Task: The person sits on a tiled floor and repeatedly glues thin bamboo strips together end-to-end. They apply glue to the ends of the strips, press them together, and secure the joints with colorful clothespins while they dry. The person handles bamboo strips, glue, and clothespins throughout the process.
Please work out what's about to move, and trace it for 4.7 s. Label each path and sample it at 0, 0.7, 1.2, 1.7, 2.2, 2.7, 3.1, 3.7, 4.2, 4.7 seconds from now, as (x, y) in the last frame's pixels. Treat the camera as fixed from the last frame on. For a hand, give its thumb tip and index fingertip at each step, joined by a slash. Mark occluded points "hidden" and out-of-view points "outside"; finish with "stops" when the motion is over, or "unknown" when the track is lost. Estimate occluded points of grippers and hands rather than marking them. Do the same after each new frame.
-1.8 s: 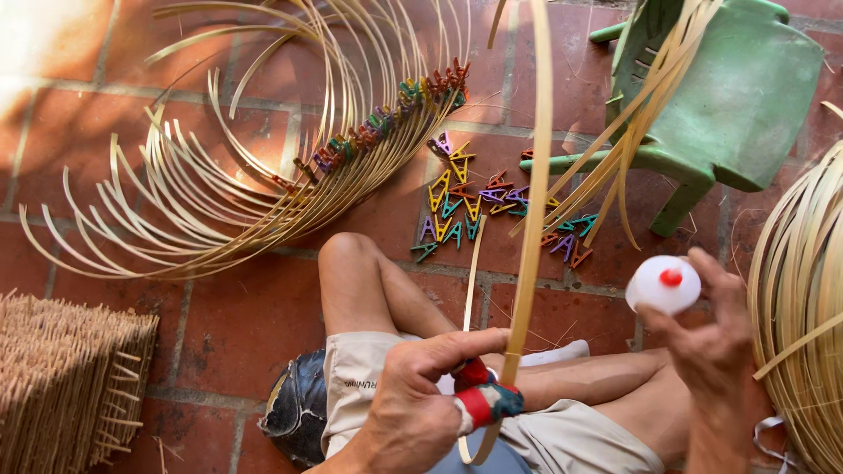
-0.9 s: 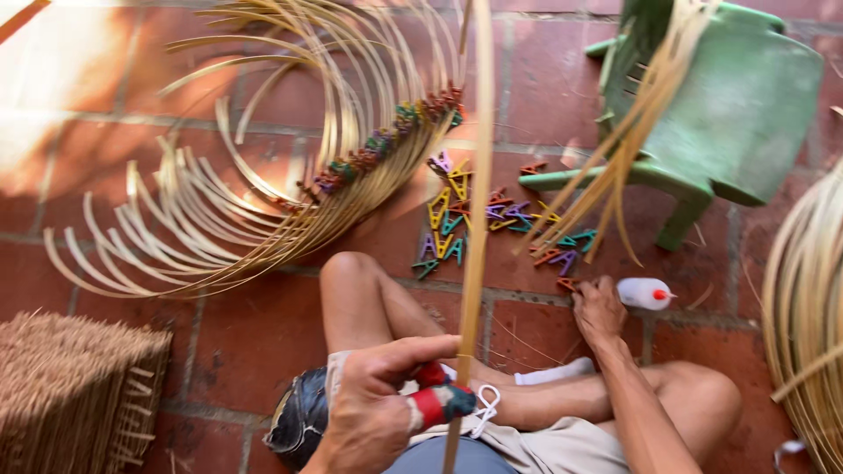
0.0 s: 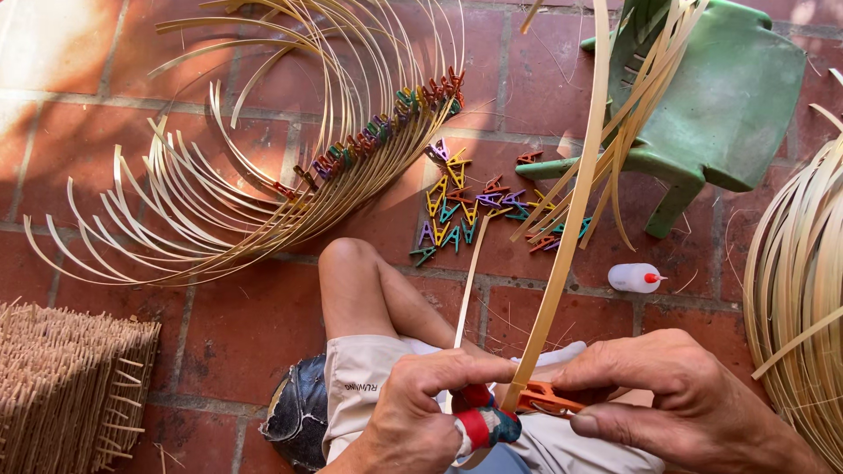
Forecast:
long bamboo strip: (558, 270) (487, 249) (516, 251) (580, 239) (488, 232) (92, 260) hidden hidden hidden hidden
orange clothespin: (543, 400) (511, 386) (528, 377) (509, 372) (487, 366) hidden hidden hidden (254, 208) (254, 208)
orange clothespin: (543, 242) (543, 242) (532, 288) (445, 383) (401, 342) hidden hidden hidden (278, 198) (278, 198)
left hand: (498, 420)/(520, 370) (460, 421)/(469, 369) (480, 406)/(484, 366) (479, 438)/(505, 415) (428, 387)/(437, 357) (15, 201)/outside (42, 102)/(28, 93) (273, 216)/(276, 200) (349, 241)/(366, 211) (407, 285)/(416, 265)
right hand: (580, 429)/(545, 386) (545, 250)/(547, 225) (533, 266)/(533, 267) (448, 404)/(450, 374) (525, 318)/(491, 224) (562, 317)/(563, 305) (530, 334)/(538, 322) (592, 237)/(598, 231) (605, 171)/(610, 175) (662, 188)/(652, 187)

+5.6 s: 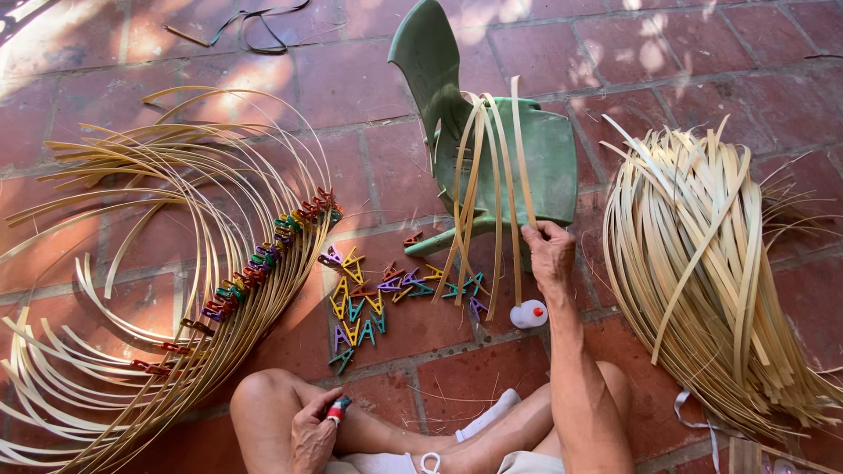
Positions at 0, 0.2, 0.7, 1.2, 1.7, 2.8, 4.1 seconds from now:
long bamboo strip: (498, 204) (498, 204) (498, 204) (501, 207) (486, 194) (484, 164) (195, 142)
left hand: (348, 390)/(347, 373) (351, 392)/(348, 376) (343, 397)/(349, 371) (347, 393)/(347, 375) (350, 390)/(349, 374) (353, 389)/(353, 372) (122, 227)/(164, 196)
right hand: (520, 224)/(521, 224) (525, 221)/(526, 222) (530, 228)/(535, 223) (491, 252)/(497, 249) (490, 240)/(494, 237) (467, 257)/(466, 247) (384, 410)/(384, 406)

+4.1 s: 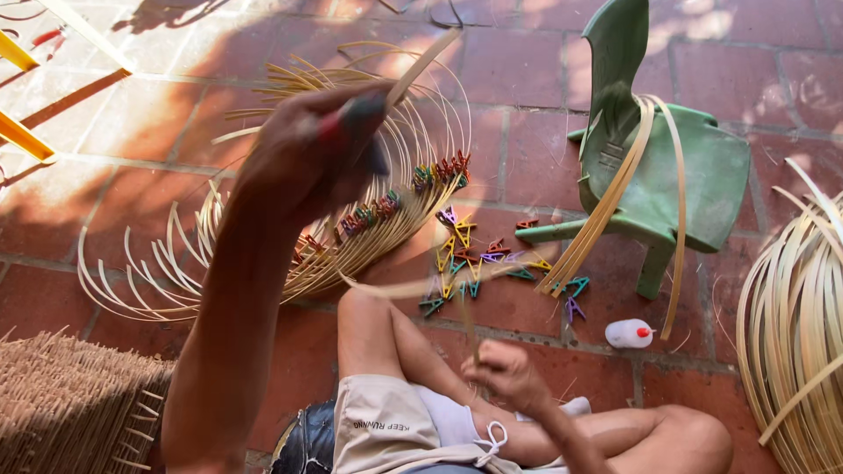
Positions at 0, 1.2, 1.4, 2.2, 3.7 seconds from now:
white glue bottle with red cap: (628, 333) (628, 333) (628, 333) (628, 333) (649, 442)
long bamboo strip: (415, 76) (495, 227) (502, 226) (513, 294) (547, 295)
left hand: (363, 122)/(391, 109) (440, 372)/(449, 338) (447, 375)/(457, 341) (499, 434)/(494, 383) (530, 447)/(533, 387)
right hand: (467, 372)/(468, 369) (489, 241)/(480, 235) (497, 242)/(485, 233) (500, 394)/(487, 327) (611, 452)/(652, 392)

